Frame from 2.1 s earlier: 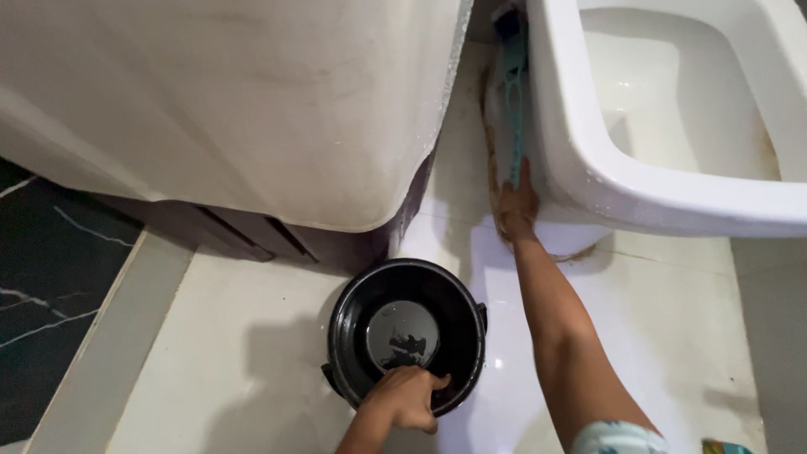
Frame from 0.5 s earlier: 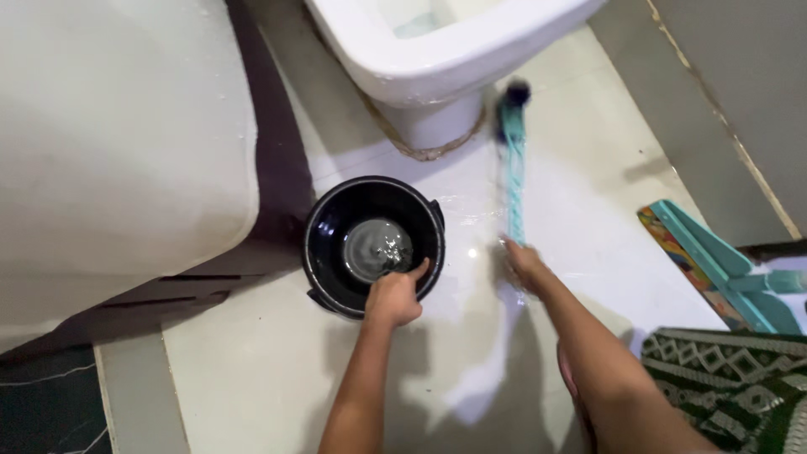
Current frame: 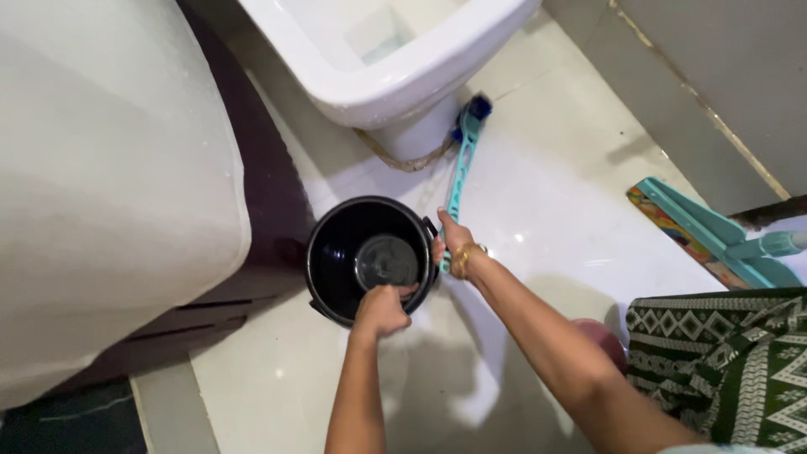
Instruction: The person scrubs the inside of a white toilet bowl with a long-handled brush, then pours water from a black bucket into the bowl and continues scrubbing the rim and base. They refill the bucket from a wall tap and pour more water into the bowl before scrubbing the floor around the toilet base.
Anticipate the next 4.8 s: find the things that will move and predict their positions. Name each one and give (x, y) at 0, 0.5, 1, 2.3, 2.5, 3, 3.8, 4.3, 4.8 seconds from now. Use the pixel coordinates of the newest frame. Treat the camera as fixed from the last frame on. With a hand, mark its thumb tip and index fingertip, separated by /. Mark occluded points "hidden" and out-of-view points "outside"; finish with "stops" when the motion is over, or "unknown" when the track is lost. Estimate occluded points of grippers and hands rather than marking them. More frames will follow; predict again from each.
black plastic bucket: (372, 261) (363, 286) (374, 285) (392, 278) (395, 274) (387, 273) (446, 233) (513, 190) (526, 182)
teal long-handled toilet brush: (462, 174) (424, 169) (374, 148) (484, 126) (501, 125) (508, 147) (428, 167) stops
chrome wall tap: hidden hidden hidden outside outside outside (686, 44) (673, 2) (659, 6)
left hand: (400, 320)/(415, 287) (401, 345)/(417, 314) (426, 334)/(414, 312) (418, 328)/(425, 302) (408, 324)/(424, 297) (426, 317)/(435, 290) (446, 264)/(461, 256) (500, 225)/(509, 225) (508, 211)/(530, 199)
right hand: (447, 213)/(450, 242) (395, 185)/(378, 214) (355, 163)/(332, 195) (497, 167)/(497, 153) (536, 154)/(529, 139) (531, 212)/(527, 188) outside/(705, 3) outside/(764, 10) outside/(743, 10)

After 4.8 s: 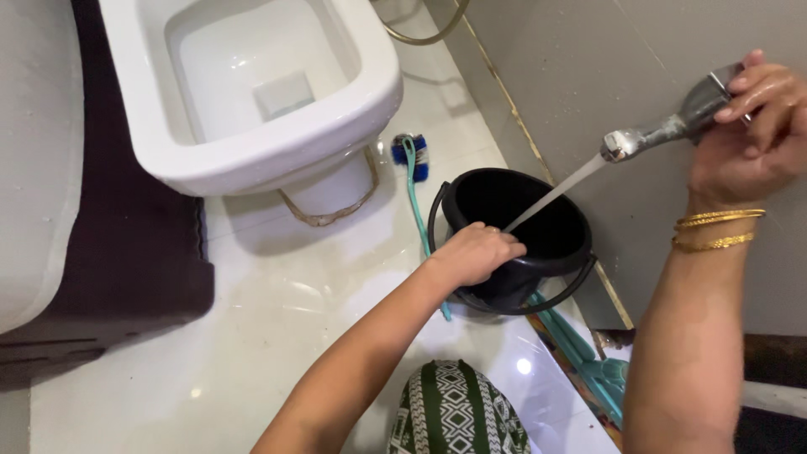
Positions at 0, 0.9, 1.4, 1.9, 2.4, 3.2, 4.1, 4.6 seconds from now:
black plastic bucket: (517, 237) (506, 233) (503, 229) (494, 230) (502, 214) (457, 400) (449, 213) (535, 240)
chrome wall tap: (687, 117) (685, 115) (669, 97) (642, 97) (579, 109) (451, 242) stops
left hand: (491, 259)/(516, 254) (507, 271)/(518, 263) (507, 262)/(515, 256) (502, 260)/(509, 256) (505, 248)/(516, 242) (355, 389)/(349, 380) (310, 377)/(311, 374) (294, 299)/(293, 294)
right hand: outside/(759, 151) (793, 110)/(760, 69) (758, 78)/(714, 44) (745, 79)/(700, 56) (609, 69)/(616, 75) (425, 385)/(429, 364) (463, 239)/(474, 218) (485, 221)/(482, 199)

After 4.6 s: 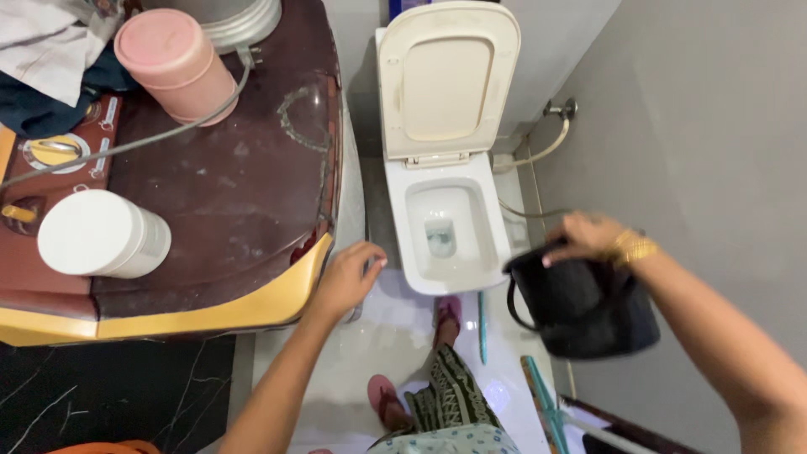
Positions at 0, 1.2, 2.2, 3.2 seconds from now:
black plastic bucket: (583, 300) (405, 265) (428, 259) (177, 233)
left hand: (382, 262)/(382, 257) (388, 305)/(391, 302) (412, 306)/(412, 309) (226, 313)/(227, 289)
right hand: (550, 265)/(554, 244) (455, 93)/(454, 91) (506, 137)/(508, 145) (545, 231)/(546, 226)

